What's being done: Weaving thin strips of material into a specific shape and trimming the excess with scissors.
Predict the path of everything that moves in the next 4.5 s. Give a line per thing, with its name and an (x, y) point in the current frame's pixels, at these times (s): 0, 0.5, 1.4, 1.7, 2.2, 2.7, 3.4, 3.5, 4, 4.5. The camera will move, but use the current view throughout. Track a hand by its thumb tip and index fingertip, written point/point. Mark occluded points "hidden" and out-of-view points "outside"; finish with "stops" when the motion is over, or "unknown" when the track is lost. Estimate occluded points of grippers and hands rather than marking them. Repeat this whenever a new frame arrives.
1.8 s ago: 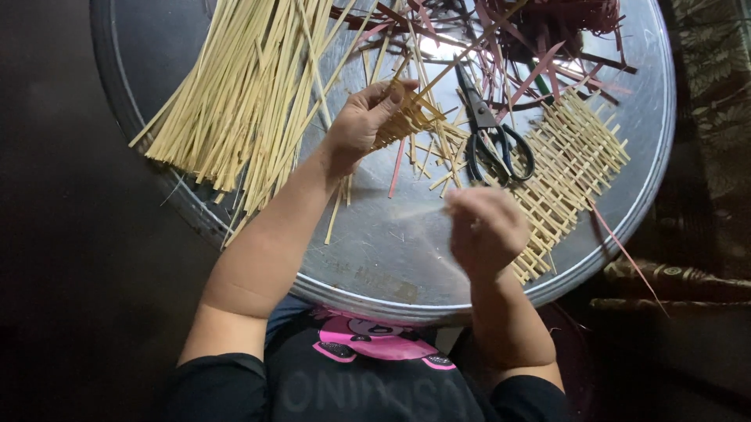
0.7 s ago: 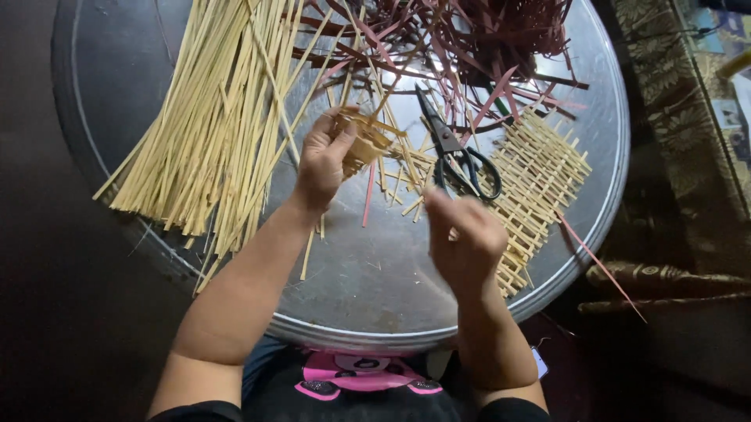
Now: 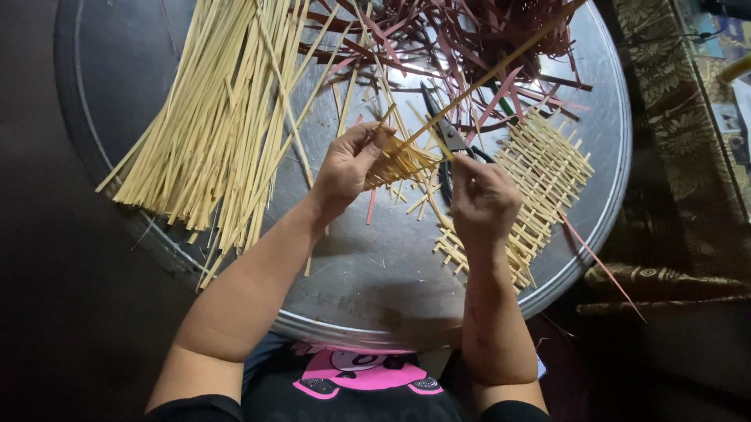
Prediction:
triangular woven bamboo piece: (397, 163) (397, 168) (382, 178) (378, 180) (374, 193) (373, 188) (377, 184) (377, 184) (377, 189) (377, 194)
long thin bamboo strip: (446, 152) (433, 172) (435, 201) (433, 202) (427, 201) (421, 197) stops
left hand: (385, 132)/(395, 130) (398, 138)/(404, 139) (387, 135)/(396, 143) (384, 138)/(391, 146) (390, 154)/(397, 154) (384, 144)/(390, 146) (385, 143)/(393, 144) (386, 143)/(394, 143) (390, 149)/(397, 149) (389, 156)/(409, 151)
right hand: (456, 166)/(453, 160) (432, 171)/(431, 169) (434, 181)/(431, 171) (430, 183)/(428, 176) (429, 205)/(423, 198) (429, 204)/(420, 191) (421, 196)/(419, 192) stops

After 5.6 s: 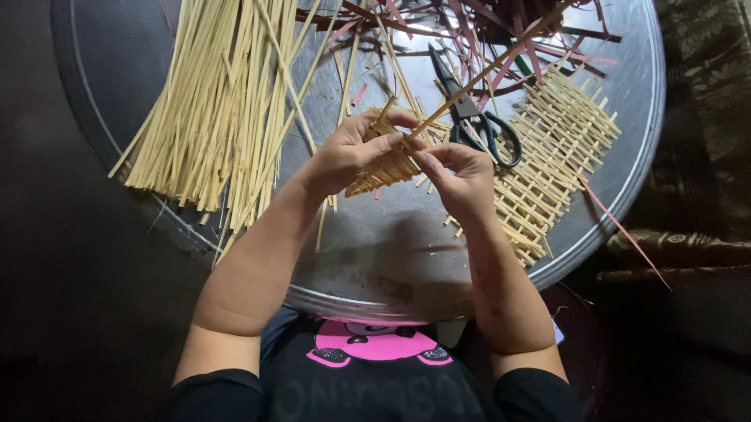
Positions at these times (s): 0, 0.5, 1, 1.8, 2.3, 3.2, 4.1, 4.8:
left hand: (402, 137)/(420, 125) (393, 135)/(417, 121) (398, 137)/(413, 132) (401, 122)/(405, 128) (401, 121)/(403, 125) (402, 127)/(399, 139) (414, 120)/(407, 135) (413, 118)/(411, 132)
right hand: (414, 154)/(416, 154) (413, 153)/(417, 158) (415, 155)/(417, 160) (433, 165)/(432, 158) (425, 162)/(430, 160) (416, 178)/(420, 173) (420, 166)/(422, 153) (411, 148)/(420, 135)

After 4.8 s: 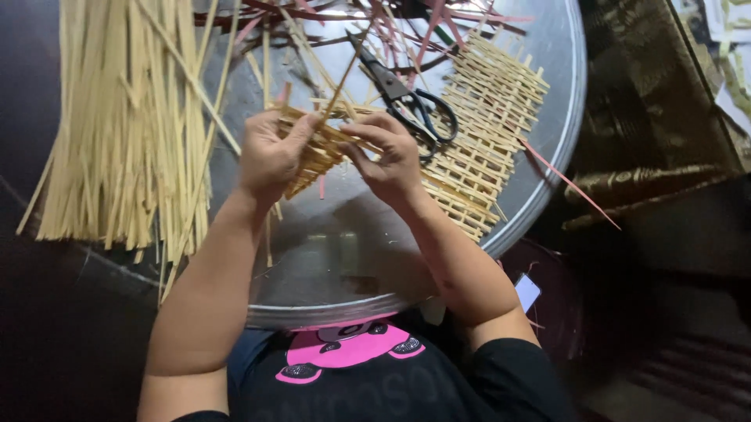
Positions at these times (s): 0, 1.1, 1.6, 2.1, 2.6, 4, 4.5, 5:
triangular woven bamboo piece: (312, 154) (318, 164) (300, 154) (305, 150) (307, 146) hidden hidden (313, 130)
long thin bamboo strip: (344, 138) (344, 140) (380, 166) (352, 139) (352, 136) (445, 155) (358, 143) (392, 191)
left hand: (327, 113)/(330, 128) (329, 123)/(332, 134) (323, 113)/(318, 122) (318, 111)/(314, 118) (317, 108)/(314, 117) (353, 148)/(351, 156) (349, 147)/(350, 152) (323, 117)/(321, 121)
right hand: (337, 143)/(343, 128) (342, 147)/(343, 138) (366, 131)/(369, 119) (349, 138)/(352, 134) (352, 134)/(352, 131) (363, 156)/(371, 160) (356, 151)/(355, 149) (345, 134)/(341, 131)

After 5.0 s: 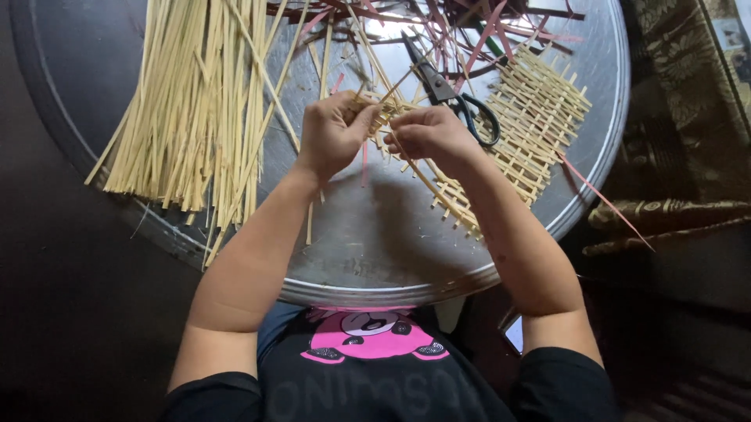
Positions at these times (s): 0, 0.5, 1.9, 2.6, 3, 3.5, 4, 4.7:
triangular woven bamboo piece: (370, 120) (365, 133) (375, 144) (381, 151) (393, 162) (381, 177) (374, 182) (365, 184)
long thin bamboo strip: (432, 188) (468, 195) (342, 67) (305, 56) (294, 55) (357, 49) (373, 73) (348, 60)
left hand: (380, 108)/(378, 112) (384, 104)/(382, 107) (394, 120)/(392, 121) (389, 120)/(389, 115) (359, 94)/(362, 80) (358, 92)/(331, 61) (381, 114)/(381, 95) (367, 100)/(341, 74)
right hand: (396, 128)/(390, 125) (400, 137)/(401, 131) (408, 150)/(408, 143) (411, 134)/(413, 141) (419, 137)/(421, 142) (404, 152)/(410, 159) (398, 155)/(395, 161) (393, 159)/(393, 165)

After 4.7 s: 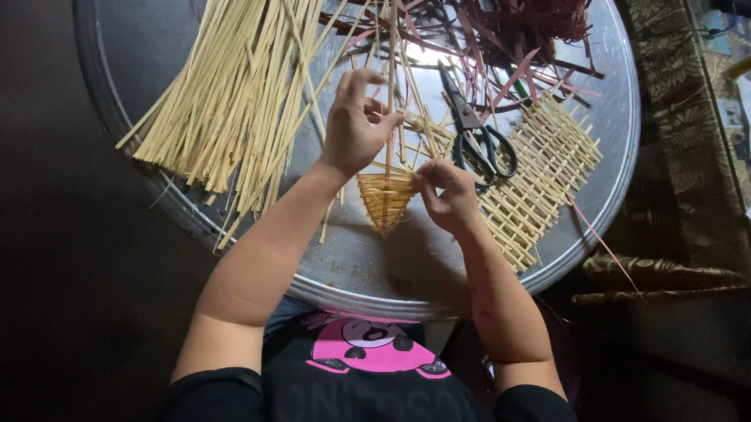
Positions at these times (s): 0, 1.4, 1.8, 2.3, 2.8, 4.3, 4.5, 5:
triangular woven bamboo piece: (386, 195) (413, 162) (421, 162) (427, 164) (422, 167) stops
long thin bamboo strip: (393, 76) (375, 45) (381, 49) (389, 74) (383, 77) (362, 78) (361, 78) (356, 82)
left hand: (403, 116)/(385, 88) (423, 111)/(430, 120) (437, 131)/(440, 128) (439, 131)/(432, 131) (439, 138)/(430, 138) (441, 141)/(444, 134) stops
right hand: (417, 175)/(417, 181) (448, 154)/(446, 157) (453, 153)/(450, 155) (456, 153)/(450, 157) (450, 159)/(443, 159) stops

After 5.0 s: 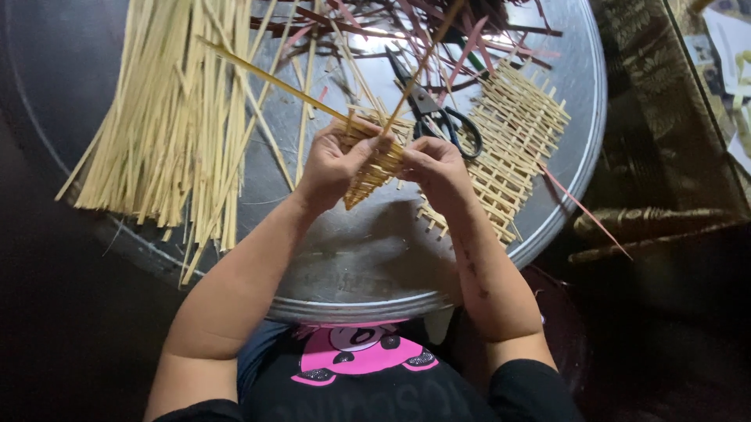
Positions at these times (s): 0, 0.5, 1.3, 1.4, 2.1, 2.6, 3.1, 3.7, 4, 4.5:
triangular woven bamboo piece: (371, 168) (366, 165) (376, 182) (393, 186) (398, 187) (398, 189) (391, 198) (379, 192) (351, 168) (347, 168)
long thin bamboo strip: (287, 88) (279, 71) (366, 101) (378, 103) (433, 97) (447, 100) (370, 149) (347, 100) (274, 73) (275, 63)
left hand: (388, 139)/(389, 132) (374, 133)/(378, 129) (380, 178)/(382, 180) (383, 185)/(391, 181) (391, 187)/(403, 184) (392, 186)/(401, 186) (389, 189)/(387, 190) (390, 174)/(395, 170) (364, 133)/(371, 133) (366, 132)/(370, 135)
right hand: (405, 152)/(404, 153) (447, 131)/(454, 123) (375, 133)/(378, 113) (382, 134)/(383, 124) (412, 126)/(412, 124) (419, 126)/(420, 126) (384, 159)/(375, 161) (394, 141)/(395, 126) (370, 144)/(367, 135) (359, 146)/(360, 130)

